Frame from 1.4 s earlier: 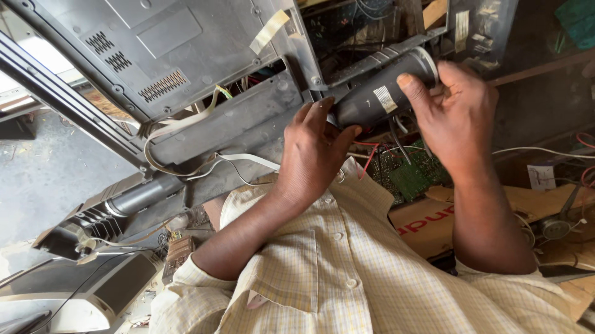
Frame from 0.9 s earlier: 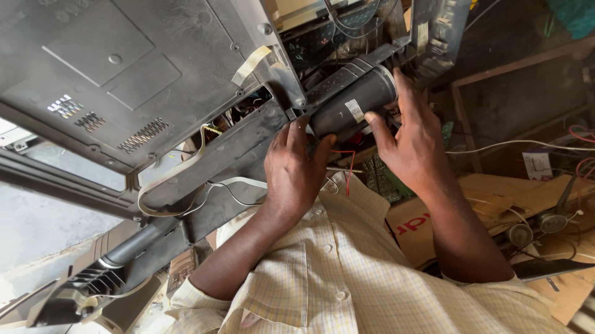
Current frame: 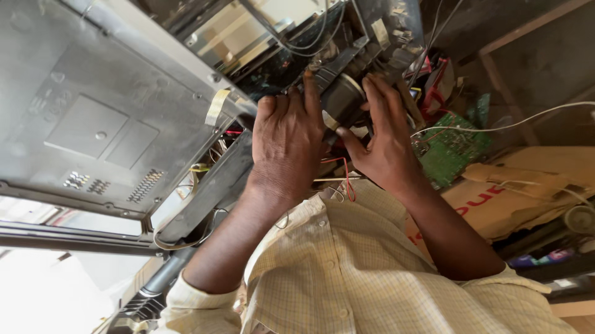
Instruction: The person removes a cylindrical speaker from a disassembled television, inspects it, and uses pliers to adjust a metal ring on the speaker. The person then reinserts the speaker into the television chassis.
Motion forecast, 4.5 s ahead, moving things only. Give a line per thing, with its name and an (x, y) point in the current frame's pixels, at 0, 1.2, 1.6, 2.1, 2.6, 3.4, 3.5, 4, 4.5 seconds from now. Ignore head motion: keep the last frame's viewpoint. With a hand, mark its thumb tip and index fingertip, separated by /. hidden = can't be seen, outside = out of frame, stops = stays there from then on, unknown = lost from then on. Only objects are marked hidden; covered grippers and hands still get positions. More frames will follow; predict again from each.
black cylindrical speaker with metal ring: (336, 103) (346, 95) (346, 95) (342, 97) (341, 96) (332, 94) (333, 92) (332, 92) (329, 89)
left hand: (311, 132)/(303, 69) (351, 126)/(330, 67) (346, 127)/(318, 67) (342, 125)/(318, 83) (345, 124)/(321, 74) (323, 113)/(315, 78) (330, 109)/(318, 74) (329, 108)/(313, 78) (318, 120)/(308, 81)
right hand: (341, 131)/(365, 80) (354, 129)/(377, 86) (317, 163)/(381, 87) (306, 161)/(377, 86) (304, 150)/(375, 84) (296, 147)/(357, 83) (295, 146)/(360, 77) (289, 144)/(352, 78) (272, 143)/(342, 68)

